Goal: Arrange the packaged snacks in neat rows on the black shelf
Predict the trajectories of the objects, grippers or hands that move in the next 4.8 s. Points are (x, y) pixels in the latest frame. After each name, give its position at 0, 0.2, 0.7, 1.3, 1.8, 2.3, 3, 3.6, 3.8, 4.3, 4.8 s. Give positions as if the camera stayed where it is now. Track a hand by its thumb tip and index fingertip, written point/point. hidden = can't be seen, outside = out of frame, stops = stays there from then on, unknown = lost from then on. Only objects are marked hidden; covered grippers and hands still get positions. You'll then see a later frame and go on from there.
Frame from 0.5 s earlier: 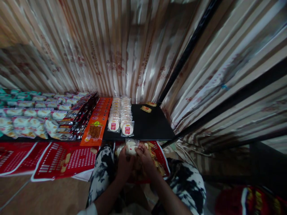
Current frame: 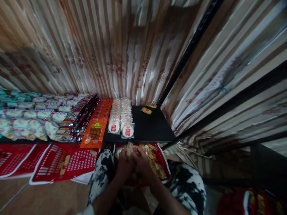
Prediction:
round white rice cracker packet with red label: (129, 149) (128, 150) (127, 152) (120, 142) (113, 133) stops
left hand: (133, 157)/(129, 149) (130, 154)/(127, 149) (124, 154)/(126, 155) (120, 144)/(116, 141) (113, 133)/(110, 132) (112, 133)/(110, 131) (113, 132)/(108, 128) (115, 133)/(110, 128) (118, 140)/(119, 135) (125, 158)/(122, 151) (124, 158)/(123, 152)
right hand: (131, 150)/(131, 148) (133, 150)/(130, 149) (132, 152)/(130, 150) (122, 142)/(126, 140) (126, 135)/(123, 131) (128, 136)/(125, 133) (130, 139)/(126, 134) (129, 147)/(124, 143) (132, 157)/(126, 152) (131, 158)/(127, 151) (128, 154)/(127, 150)

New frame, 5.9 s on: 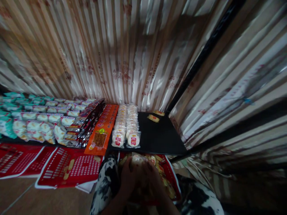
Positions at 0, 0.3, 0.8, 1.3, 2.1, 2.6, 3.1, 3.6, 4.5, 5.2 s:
round white rice cracker packet with red label: (137, 160) (137, 159) (135, 156) (136, 159) (139, 163) (137, 166) (135, 151) (134, 145) (134, 138) (133, 138)
left hand: (134, 165)/(131, 158) (135, 162)/(132, 157) (133, 160)/(131, 157) (137, 170)/(137, 162) (134, 169)/(132, 161) (132, 166)/(138, 155) (127, 155)/(130, 149) (131, 155)/(134, 147) (133, 146)/(133, 139) (133, 149)/(134, 144)
right hand: (143, 162)/(141, 162) (142, 160)/(141, 158) (141, 160)/(141, 156) (139, 167)/(136, 162) (146, 166)/(144, 160) (141, 166)/(138, 157) (140, 151)/(137, 150) (138, 145)/(138, 143) (137, 139)/(138, 136) (141, 144)/(142, 138)

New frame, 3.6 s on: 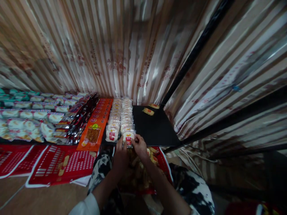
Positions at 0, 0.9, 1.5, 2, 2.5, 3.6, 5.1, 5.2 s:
round white rice cracker packet with red label: (129, 139) (128, 133) stops
round white rice cracker packet with red label: hidden hidden hidden hidden hidden (123, 150) (113, 140) (114, 139)
left hand: (126, 149)/(128, 141) (128, 140)/(128, 133) (127, 143)/(129, 138) (127, 186)/(128, 176) (125, 177)/(128, 175) (115, 157)/(115, 152) (110, 144)/(105, 135) (110, 143)/(106, 134)
right hand: (132, 139)/(132, 137) (131, 133)/(133, 130) (135, 137)/(136, 132) unknown

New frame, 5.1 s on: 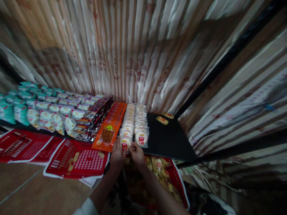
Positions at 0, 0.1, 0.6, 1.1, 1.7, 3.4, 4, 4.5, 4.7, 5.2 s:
round white rice cracker packet with red label: hidden hidden hidden (126, 138) (160, 150) (127, 137) (127, 136) (128, 134) stops
round white rice cracker packet with red label: (126, 145) (126, 144) (129, 143) (139, 144) (183, 149) (161, 144) stops
left hand: (123, 148)/(119, 138) (124, 147)/(120, 137) (121, 143)/(118, 136) (127, 142)/(120, 132) (161, 156)/(155, 143) (126, 145)/(127, 138) (127, 146)/(128, 136) (128, 141)/(129, 133) (127, 141)/(129, 133) (128, 148)/(131, 142)
right hand: (128, 146)/(128, 145) (129, 145)/(129, 144) (134, 145)/(135, 143) (144, 148)/(144, 147) (192, 156)/(191, 156) (130, 142)/(131, 135) (141, 143)/(140, 137) (141, 142)/(140, 137) (142, 143)/(140, 138) (141, 179)/(136, 175)

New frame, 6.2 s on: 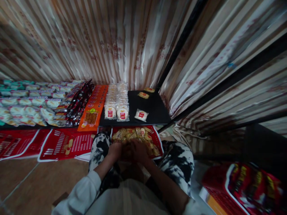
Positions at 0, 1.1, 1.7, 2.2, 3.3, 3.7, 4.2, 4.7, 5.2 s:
round white rice cracker packet with red label: (141, 115) (144, 119) (114, 120) (111, 117) (113, 115) (113, 115) stops
left hand: (119, 146)/(120, 144) (131, 133)/(134, 132) (112, 123)/(108, 118) (111, 121)/(109, 115) (111, 118)/(110, 113) (112, 118)/(110, 113) (112, 116)/(111, 111) (114, 115)/(112, 112) (115, 115)/(113, 111)
right hand: (133, 144)/(130, 140) (147, 123)/(149, 121) (118, 123)/(119, 118) (116, 120)/(115, 119) (126, 114)/(129, 111) (119, 104)/(118, 101) (105, 99)/(106, 98) (104, 95)/(105, 96) (104, 92)/(107, 93)

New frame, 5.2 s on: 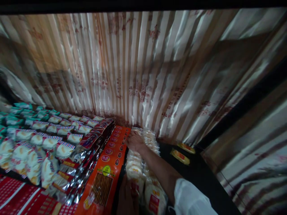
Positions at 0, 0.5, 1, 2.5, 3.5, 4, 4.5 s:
left hand: (138, 194)/(134, 182) (138, 195)/(134, 184) (137, 190)/(133, 179) (136, 198)/(130, 180) (152, 205)/(146, 182) (152, 205)/(145, 181) (152, 196)/(147, 177)

